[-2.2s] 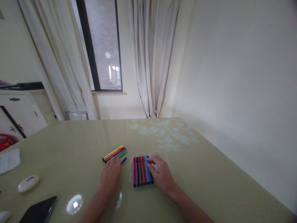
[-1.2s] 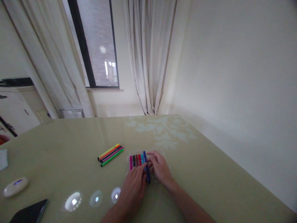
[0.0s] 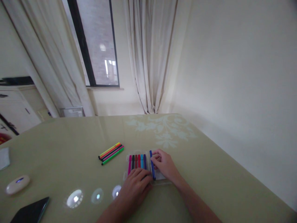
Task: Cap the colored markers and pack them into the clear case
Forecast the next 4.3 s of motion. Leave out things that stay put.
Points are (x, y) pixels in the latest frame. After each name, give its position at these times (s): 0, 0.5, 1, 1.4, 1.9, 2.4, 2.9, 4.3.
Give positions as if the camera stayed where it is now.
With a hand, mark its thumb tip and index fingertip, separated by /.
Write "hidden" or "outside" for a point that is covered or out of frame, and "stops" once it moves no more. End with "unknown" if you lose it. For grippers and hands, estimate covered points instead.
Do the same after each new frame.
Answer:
bright green marker: (113, 157) (113, 157) (113, 157) (113, 157) (114, 159) (148, 161) (160, 166) (154, 167)
left hand: (150, 184)/(154, 183) (149, 185)/(154, 178) (151, 184)/(156, 181) (118, 157)/(120, 156) (112, 157)/(112, 158) (139, 155)/(141, 156) (152, 185)/(155, 168) (155, 184)/(157, 172)
right hand: (152, 158)/(151, 156) (151, 161)/(149, 160) (152, 162)/(151, 157) (160, 150)/(159, 150) (161, 148)/(160, 148) (156, 148)/(153, 144) (156, 150)/(153, 147) (155, 162)/(150, 158)

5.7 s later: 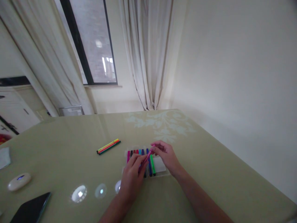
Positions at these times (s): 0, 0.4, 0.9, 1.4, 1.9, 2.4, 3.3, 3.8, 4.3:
pink marker: (147, 159) (160, 156) (153, 159) (154, 159) (157, 157) (155, 159) (155, 162) stops
dark green marker: (110, 148) (110, 148) (110, 148) (110, 148) (110, 148) (110, 148) (113, 145) (119, 147) (145, 157)
left hand: (146, 161)/(149, 156) (156, 177)/(159, 169) (155, 177)/(160, 173) (154, 176)/(160, 169) (153, 177)/(159, 169) (154, 177)/(160, 172) (111, 152)/(111, 150) (117, 149)/(118, 149) (144, 159)/(144, 157)
right hand: (151, 147)/(150, 146) (159, 142)/(158, 142) (153, 151)/(150, 149) (152, 151)/(150, 148) (154, 149)/(152, 143) (154, 153)/(149, 153) (156, 148)/(154, 149) (154, 148)/(152, 150) (151, 148)/(148, 145)

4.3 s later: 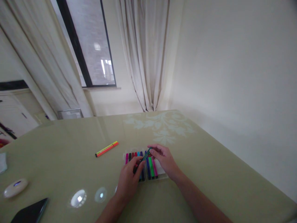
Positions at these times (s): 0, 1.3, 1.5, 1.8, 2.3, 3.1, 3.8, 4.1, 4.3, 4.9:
dark green marker: (143, 159) (157, 163) stops
orange marker: (108, 150) (108, 150) (108, 150) (108, 150) (112, 152) (146, 157) (156, 157) (161, 160) (160, 162) (159, 162)
left hand: (143, 161)/(144, 159) (155, 181)/(163, 173) (156, 181)/(164, 174) (130, 156)/(133, 149) (107, 154)/(107, 152) (142, 162)/(146, 158) (153, 175)/(158, 168) (156, 180)/(163, 171) (153, 180)/(164, 173) (158, 181)/(165, 173)
right hand: (150, 150)/(147, 147) (155, 153)/(153, 153) (155, 154)/(154, 155) (157, 150)/(156, 152) (157, 149)/(156, 150) (146, 152)/(145, 151) (155, 146)/(155, 143) (158, 148)/(158, 146) (157, 151)/(155, 148) (160, 157)/(158, 156)

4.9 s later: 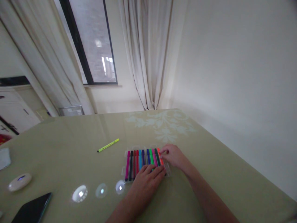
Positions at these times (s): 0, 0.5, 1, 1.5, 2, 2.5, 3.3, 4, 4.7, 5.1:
orange marker: (161, 160) (164, 163) (164, 163) (164, 163) (164, 163) (164, 163) (164, 163) (164, 163) (151, 152) (145, 146)
yellow marker: (109, 146) (109, 146) (115, 148) (154, 155) (153, 155) (162, 157) (164, 160) (165, 162) (149, 155) (140, 155)
left hand: (160, 179)/(167, 171) (143, 161)/(146, 153) (109, 151)/(110, 152) (149, 164)/(151, 158) (150, 166)/(153, 158) (160, 173)/(166, 167) (163, 178)/(170, 169) (125, 153)/(125, 157) (134, 148)/(139, 147) (143, 158)/(140, 147)
right hand: (161, 155)/(159, 155) (161, 149)/(160, 150) (160, 144)/(159, 146) (154, 146)/(154, 140) (155, 144)/(154, 141) (162, 147)/(158, 143) (162, 152)/(160, 149) (163, 149)/(164, 153) (151, 150)/(148, 144) (149, 153)/(149, 142)

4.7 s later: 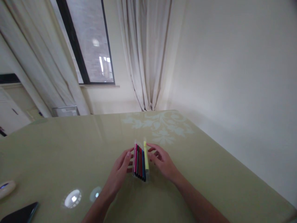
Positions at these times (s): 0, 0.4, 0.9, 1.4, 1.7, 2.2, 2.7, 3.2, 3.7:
orange marker: (148, 155) (142, 150) (146, 155) (147, 155) (147, 155) hidden hidden hidden hidden
yellow marker: (146, 157) (136, 157) (140, 157) (140, 157) (142, 156) (141, 163) (146, 158) (143, 157) (145, 161)
left hand: (130, 151)/(136, 149) (140, 161)/(137, 150) (138, 161)/(139, 155) (138, 162)/(141, 155) (142, 162)/(138, 151) (144, 165)/(144, 158) (143, 165)/(144, 157) (139, 165)/(139, 153) (139, 170)/(140, 156)
right hand: (148, 153)/(146, 146) (147, 156)/(146, 144) (151, 154)/(149, 145) (152, 153)/(149, 148) (153, 152)/(150, 147) (150, 163)/(140, 157) (150, 168)/(140, 160) (148, 155)/(150, 151) (142, 168)/(138, 157)

